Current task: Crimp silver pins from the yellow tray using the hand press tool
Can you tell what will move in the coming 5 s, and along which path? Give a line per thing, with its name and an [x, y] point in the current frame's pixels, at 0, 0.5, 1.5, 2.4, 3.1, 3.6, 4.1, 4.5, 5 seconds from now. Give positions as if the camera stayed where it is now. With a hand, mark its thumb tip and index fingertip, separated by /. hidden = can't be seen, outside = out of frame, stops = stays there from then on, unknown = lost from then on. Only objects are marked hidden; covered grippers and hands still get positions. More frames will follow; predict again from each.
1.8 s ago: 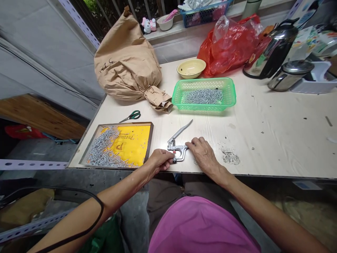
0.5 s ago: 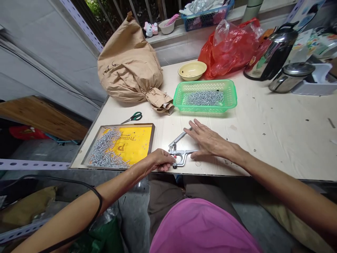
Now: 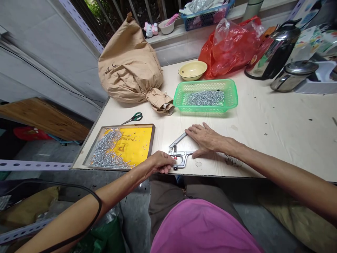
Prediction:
silver hand press pliers: [182, 153] [183, 153] [191, 147] [182, 145] [181, 144] [182, 151] [181, 154] [183, 153] [182, 151]
left hand: [180, 163]/[173, 165] [181, 162]/[173, 165] [191, 154]/[191, 139] [197, 158]/[198, 146] [206, 172]/[204, 157] [198, 173]/[195, 157] [111, 153]/[114, 153] [110, 151]/[113, 152] [170, 154]/[169, 156]
right hand: [193, 157]/[185, 132] [193, 156]/[191, 140] [198, 154]/[193, 139] [197, 139]/[196, 134] [173, 154]/[172, 157] unknown

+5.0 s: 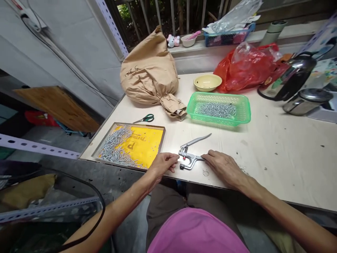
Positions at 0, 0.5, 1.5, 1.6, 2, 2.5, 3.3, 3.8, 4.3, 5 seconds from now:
silver hand press pliers: [192, 157] [194, 157] [194, 157] [195, 156] [194, 157] [194, 158] [196, 164] [196, 165] stops
small silver pin: [179, 157] [186, 161] [186, 162] [186, 162] [186, 164] [186, 165] [187, 171] [189, 171] [190, 171] [191, 170]
left hand: [182, 157]/[179, 159] [190, 159]/[184, 163] [189, 162]/[184, 165] [188, 161]/[183, 164] [190, 163]/[184, 166] [189, 165]/[185, 169] [188, 171]/[186, 174] [191, 172]/[186, 175] stops
right hand: [209, 160]/[204, 161] [213, 160]/[208, 161] [214, 161]/[209, 161] [214, 161]/[209, 162] [214, 161]/[209, 162] [214, 161]/[209, 162] [207, 142]/[205, 144] [211, 143]/[208, 144] [217, 144]/[211, 142] [216, 144]/[210, 141]

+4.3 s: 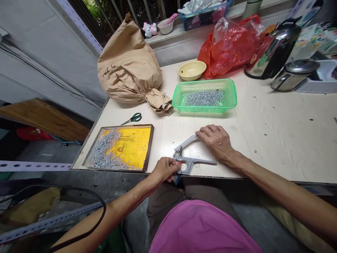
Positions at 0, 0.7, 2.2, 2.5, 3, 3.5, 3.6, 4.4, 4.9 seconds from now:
right hand: [204, 135]/[198, 134] [203, 136]/[197, 133] [200, 158]/[196, 159] [198, 156]/[196, 159] [200, 156]/[196, 158] [200, 158]/[193, 158] [199, 159]/[192, 157] [198, 158]/[191, 154] [198, 159]/[192, 157]

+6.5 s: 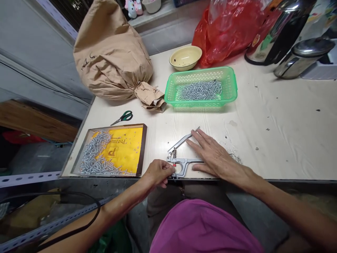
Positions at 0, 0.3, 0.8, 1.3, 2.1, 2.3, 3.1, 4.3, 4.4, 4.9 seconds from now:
silver hand press pliers: [183, 160] [183, 160] [182, 161] [190, 157] [190, 159] [184, 159] [180, 164] [176, 154] stops
left hand: [179, 171]/[174, 175] [180, 171]/[173, 175] [179, 170]/[173, 177] [193, 167]/[192, 150] [195, 163]/[189, 158] [191, 167]/[184, 150] [109, 148]/[111, 148] [140, 172]/[145, 169] [152, 178]/[157, 176] [173, 193]/[180, 188]
right hand: [195, 166]/[188, 146] [195, 167]/[187, 138] [192, 163]/[192, 147] [195, 163]/[191, 149] [196, 161]/[193, 155] [196, 165]/[189, 150] [192, 176]/[186, 163] [171, 169]/[171, 170] stops

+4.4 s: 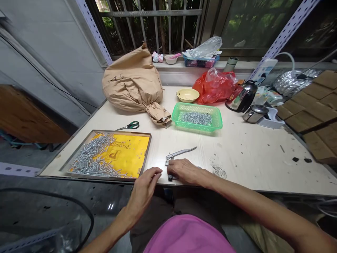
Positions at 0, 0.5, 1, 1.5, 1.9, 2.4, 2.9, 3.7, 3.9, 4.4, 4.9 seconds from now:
silver hand press pliers: [177, 160] [177, 161] [176, 156] [179, 162] [180, 162] [179, 158] [178, 159] [180, 164] [180, 161] [197, 149] [193, 162]
left hand: [160, 175]/[163, 174] [172, 196]/[178, 193] [172, 193]/[176, 191] [171, 189]/[177, 188] [171, 186]/[177, 185] [177, 190]/[180, 190] [173, 196]/[179, 194] [170, 190]/[174, 187] [169, 188]/[172, 186] [170, 170]/[175, 165] [168, 152]/[171, 154]
right hand: [173, 173]/[173, 175] [171, 173]/[171, 175] [168, 168]/[168, 170] [187, 150]/[182, 148] [188, 147]/[185, 147] [175, 168]/[178, 170] [175, 167]/[179, 170] [191, 166]/[189, 166] [191, 163]/[190, 164] [206, 151]/[204, 149] [208, 164]/[203, 165]

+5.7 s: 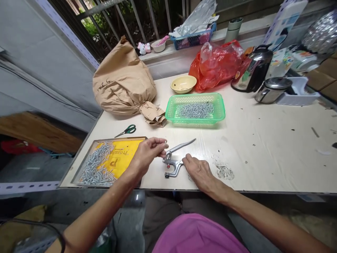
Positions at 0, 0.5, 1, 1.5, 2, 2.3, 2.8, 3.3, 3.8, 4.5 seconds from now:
small silver pin: [166, 143] [167, 157] [167, 169] stops
left hand: [168, 145]/[166, 143] [158, 174]/[161, 175] [168, 168]/[166, 172] [173, 170]/[170, 173] [173, 171]/[167, 176] [173, 172]/[165, 177] [173, 173]/[167, 176] [174, 170]/[168, 175] [172, 169]/[170, 173] [169, 170]/[168, 172]
right hand: [191, 166]/[185, 166] [193, 168]/[188, 167] [192, 167]/[187, 166] [191, 166]/[188, 166] [192, 166]/[188, 166] [192, 166]/[188, 166] [192, 166]/[188, 166] [191, 166]/[188, 165] [191, 166]/[188, 165] [187, 161]/[186, 159]

